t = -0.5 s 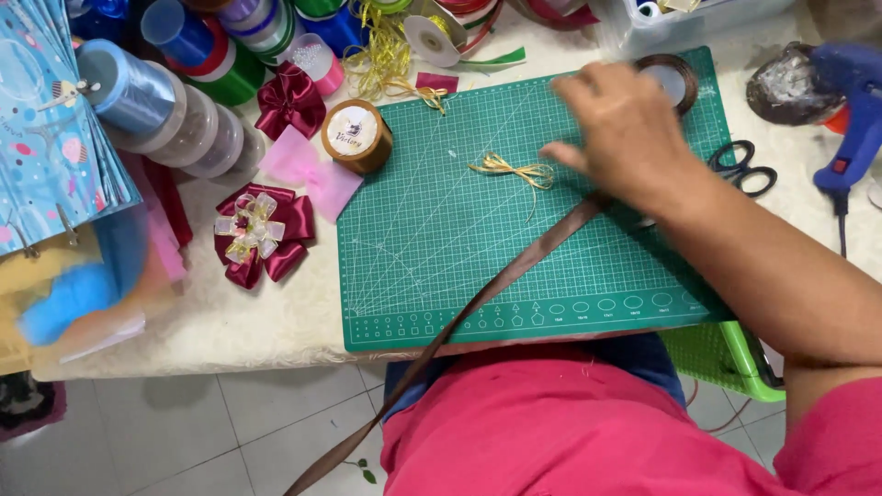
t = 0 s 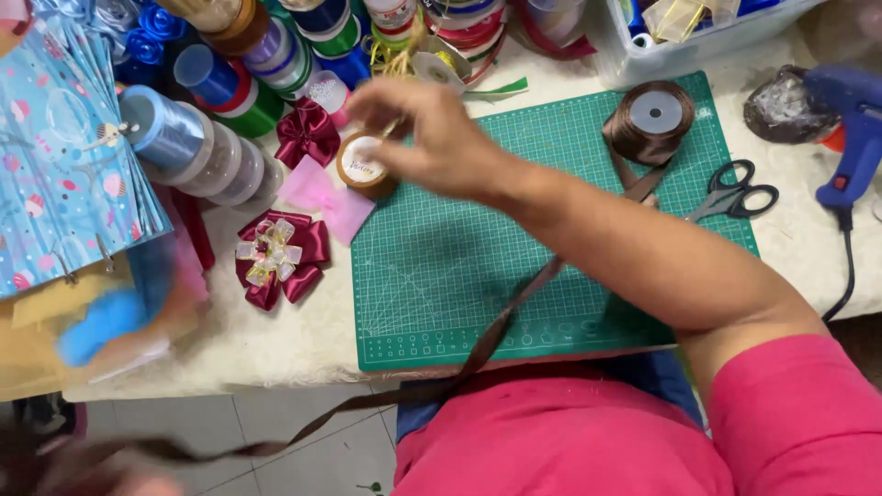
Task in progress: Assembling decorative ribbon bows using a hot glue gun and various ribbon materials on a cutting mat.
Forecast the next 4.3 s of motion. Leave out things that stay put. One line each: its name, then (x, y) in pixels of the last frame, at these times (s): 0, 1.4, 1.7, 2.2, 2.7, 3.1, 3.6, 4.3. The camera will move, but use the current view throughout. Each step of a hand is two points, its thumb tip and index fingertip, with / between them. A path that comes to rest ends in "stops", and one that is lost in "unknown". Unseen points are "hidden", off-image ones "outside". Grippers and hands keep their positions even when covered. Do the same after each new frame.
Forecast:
narrow dark brown ribbon roll: hidden (404, 247) (397, 262) (399, 264) (399, 269) (396, 252) (414, 106) (470, 202)
white spool of thin gold ribbon: (437, 70) (441, 73) (438, 83) outside outside outside outside hidden
right hand: (369, 156)/(353, 120) (448, 94)/(463, 45) (447, 85)/(456, 72) outside outside (291, 93)/(275, 70) (450, 224)/(452, 154) (518, 221)/(522, 222)

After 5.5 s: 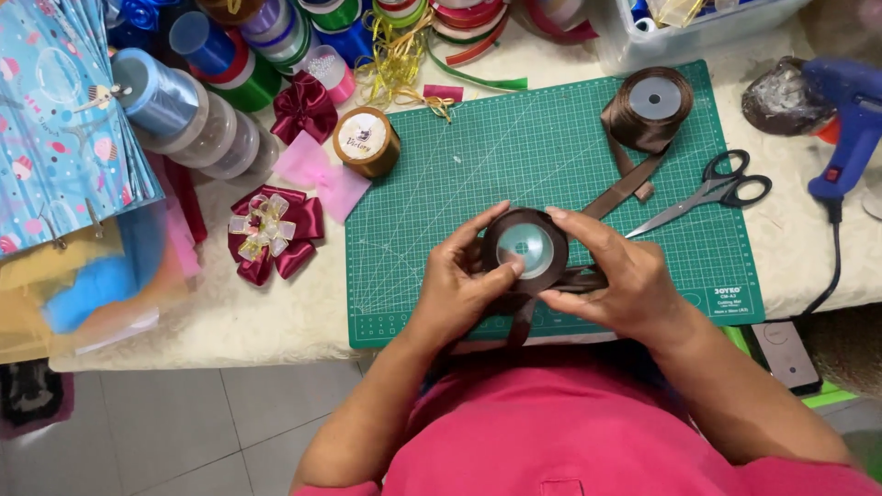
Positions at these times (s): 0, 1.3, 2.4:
narrow dark brown ribbon roll: (525, 249) (479, 193) (539, 209)
left hand: (522, 265)/(506, 201) (476, 210)/(439, 158) (520, 239)/(485, 183)
right hand: (532, 284)/(550, 220) (546, 269)/(546, 264) (530, 249)/(573, 191)

